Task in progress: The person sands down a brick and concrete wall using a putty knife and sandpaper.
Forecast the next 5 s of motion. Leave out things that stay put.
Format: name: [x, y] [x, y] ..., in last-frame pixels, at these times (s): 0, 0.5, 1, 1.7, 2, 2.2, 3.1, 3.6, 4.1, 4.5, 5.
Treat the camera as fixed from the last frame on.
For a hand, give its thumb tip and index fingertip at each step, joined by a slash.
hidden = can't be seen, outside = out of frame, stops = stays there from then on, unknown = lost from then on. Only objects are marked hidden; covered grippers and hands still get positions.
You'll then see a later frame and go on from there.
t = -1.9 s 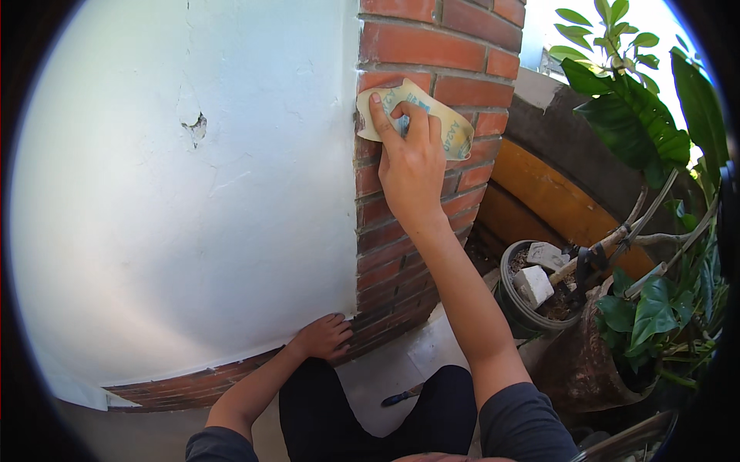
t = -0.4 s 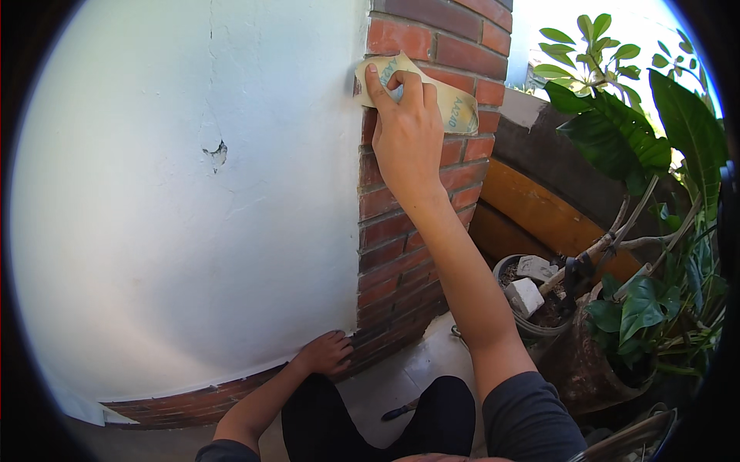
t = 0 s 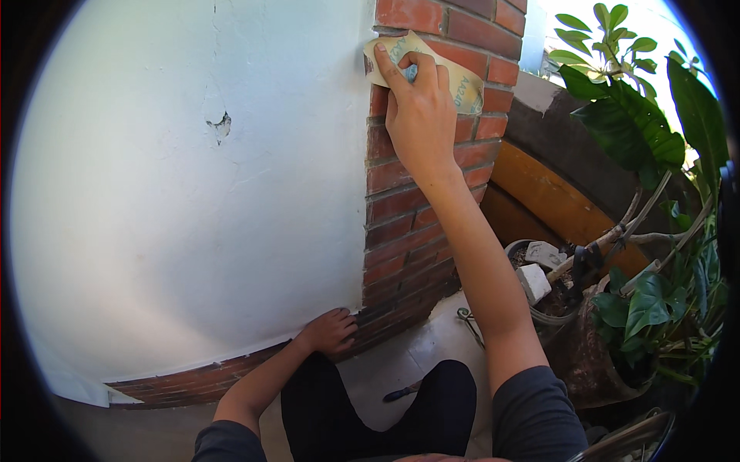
beige sandpaper sheet with blue print: [421, 69] [442, 81] [442, 69] [416, 68] [416, 68] [417, 80] [418, 75] [418, 65] stops
left hand: [352, 341]/[351, 330] [368, 339]/[366, 328] [308, 313]/[337, 325] [264, 337]/[300, 351] [266, 339]/[301, 352] [289, 346]/[316, 357] [332, 362]/[329, 361] [338, 368]/[332, 366] [343, 370]/[339, 366] [335, 360]/[335, 355] [336, 359]/[336, 353]
right hand: [393, 87]/[378, 53] [414, 84]/[398, 50] [419, 72]/[408, 42] [392, 80]/[377, 46] [393, 78]/[381, 45] [393, 86]/[381, 53] [396, 82]/[381, 52] [396, 78]/[381, 45] stops

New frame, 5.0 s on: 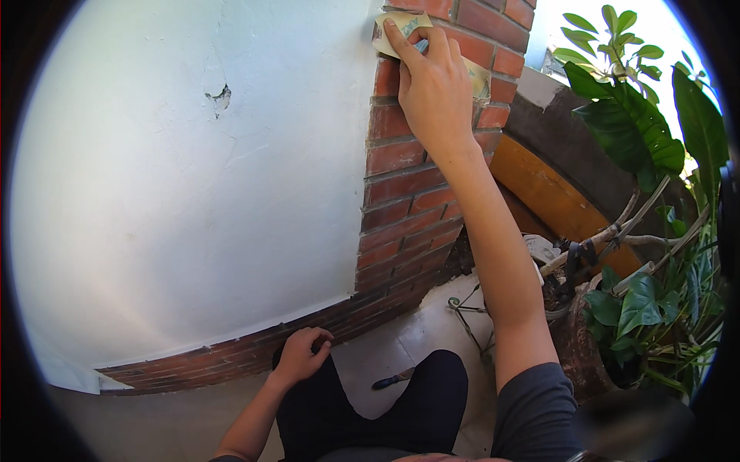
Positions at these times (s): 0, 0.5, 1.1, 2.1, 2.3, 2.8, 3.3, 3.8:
left hand: [328, 344]/[329, 338] [309, 318]/[309, 312] [274, 76]/[272, 67] [257, 110]/[264, 84] [258, 112]/[264, 85] [259, 115]/[263, 91] stops

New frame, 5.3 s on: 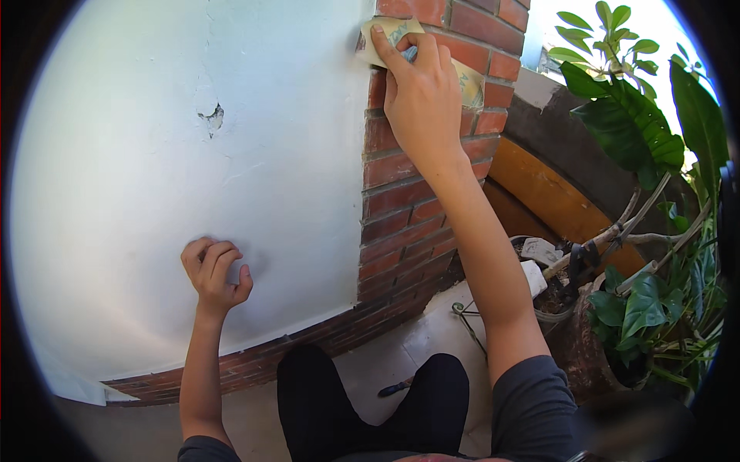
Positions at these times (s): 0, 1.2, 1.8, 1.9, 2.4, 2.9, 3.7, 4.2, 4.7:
beige sandpaper sheet with blue print: [417, 57] [416, 74] [423, 18] [422, 15] [421, 24] outside outside outside [431, 72]
left hand: [241, 263]/[235, 256] [297, 269]/[293, 262] [298, 271]/[293, 264] [297, 271]/[292, 264] [294, 267]/[289, 264] [295, 265]/[290, 262] [299, 267]/[293, 264] [298, 264]/[291, 261] [293, 265]/[288, 263]
right hand: [390, 69]/[375, 35] [395, 82]/[380, 49] [398, 26]/outside [399, 24]/outside [394, 34]/outside outside outside outside [399, 82]/[381, 43]

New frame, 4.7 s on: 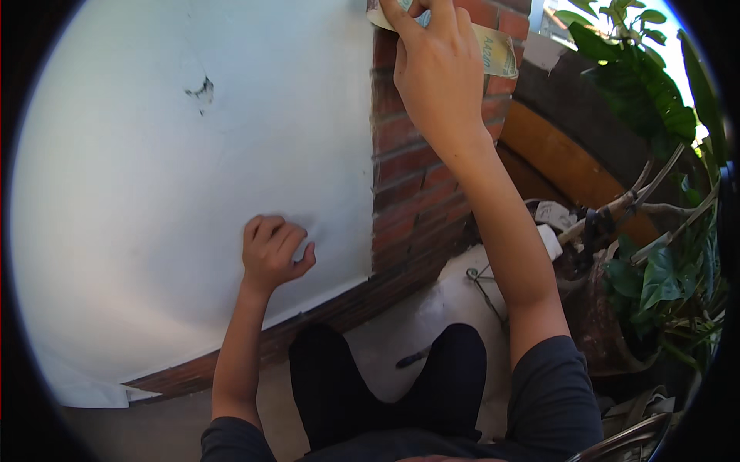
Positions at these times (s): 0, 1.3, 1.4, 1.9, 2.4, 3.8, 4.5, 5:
beige sandpaper sheet with blue print: [444, 28] [397, 218] [398, 210] [401, 212] [404, 217] [484, 216] [491, 201] [491, 202]
left hand: [305, 239]/[299, 238] [299, 234]/[293, 230] [298, 234]/[291, 231] [291, 233]/[288, 227] [300, 235]/[292, 231] [282, 235]/[275, 228] [285, 241]/[271, 231] [290, 253]/[274, 241]
right hand: [409, 38]/outside [379, 231]/[372, 202] [379, 222]/[373, 191] [377, 227]/[372, 197] [385, 232]/[373, 205] [467, 216]/[471, 200] [472, 207]/[465, 188] [472, 212]/[465, 191]

